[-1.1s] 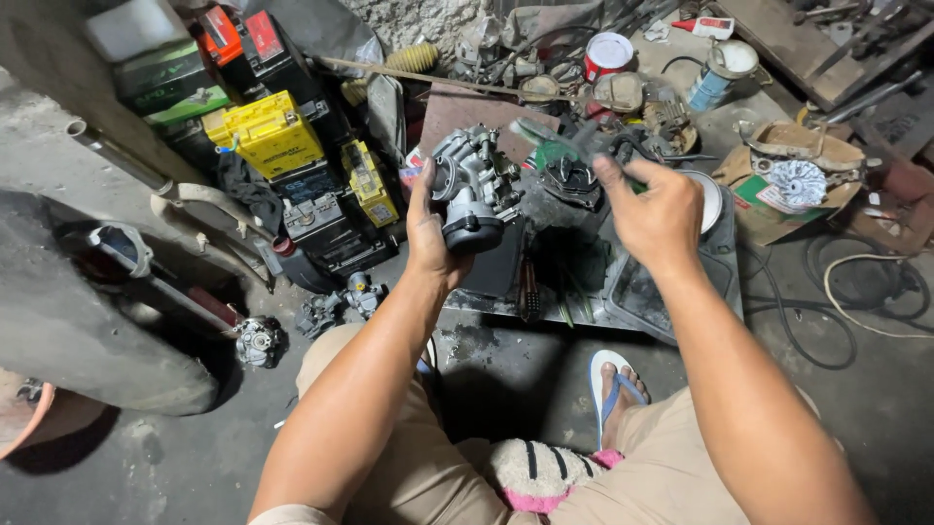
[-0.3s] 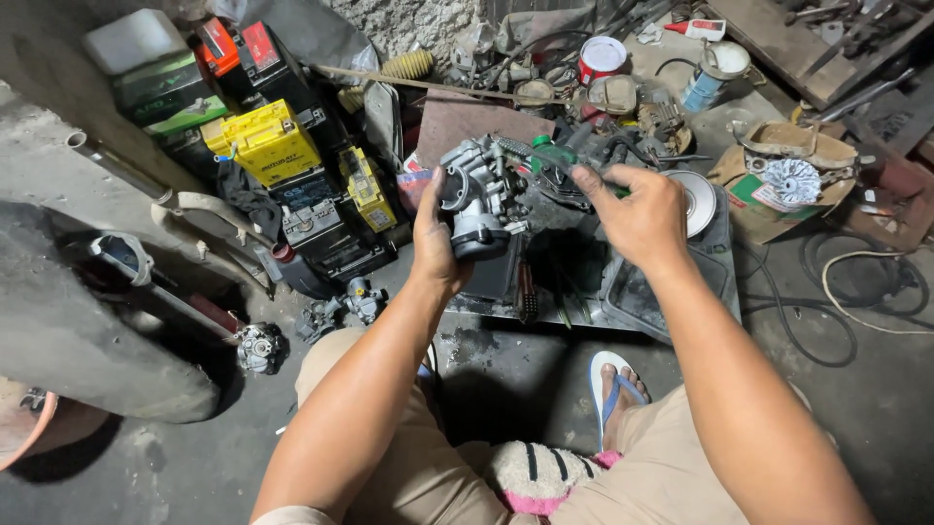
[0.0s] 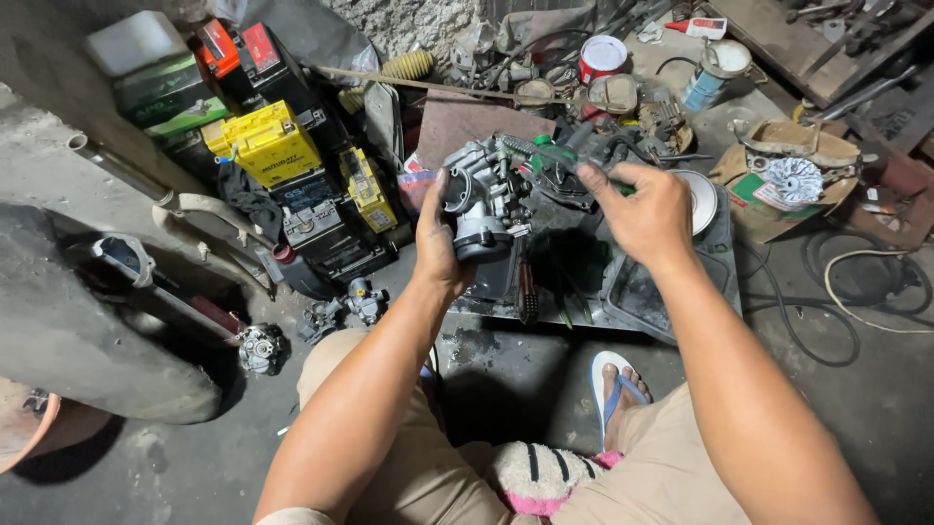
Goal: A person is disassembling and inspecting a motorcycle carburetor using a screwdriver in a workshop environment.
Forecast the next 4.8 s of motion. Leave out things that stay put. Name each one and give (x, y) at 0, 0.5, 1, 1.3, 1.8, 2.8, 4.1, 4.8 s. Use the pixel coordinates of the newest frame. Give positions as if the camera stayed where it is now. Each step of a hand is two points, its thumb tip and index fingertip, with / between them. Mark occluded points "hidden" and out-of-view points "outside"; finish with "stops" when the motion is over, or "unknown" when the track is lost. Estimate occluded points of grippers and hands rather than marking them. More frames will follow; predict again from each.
green-handled brush: (566, 163) (560, 166) (566, 168) (565, 165) (558, 167) (569, 167) (575, 171) (586, 172)
left hand: (447, 165)/(479, 175) (446, 166)/(480, 178) (435, 166)/(467, 180) (435, 163)/(468, 178) (445, 165)/(479, 177) (449, 161)/(485, 170) (451, 173)/(441, 146) (456, 176)/(443, 139)
right hand: (585, 166)/(605, 198) (575, 169)/(597, 199) (585, 170)/(607, 196) (578, 167)/(600, 198) (575, 169)/(597, 199) (576, 167)/(603, 195) (595, 178)/(624, 206) (605, 167)/(636, 205)

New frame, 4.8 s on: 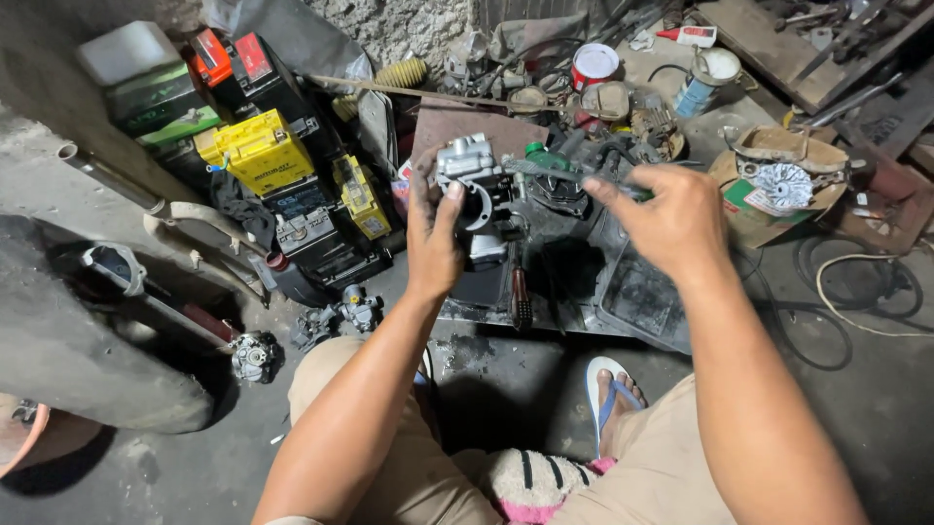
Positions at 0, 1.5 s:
green-handled brush: (576, 178) (524, 161)
left hand: (447, 183)/(434, 146) (440, 164)/(484, 175)
right hand: (595, 173)/(627, 210) (486, 256)/(510, 179)

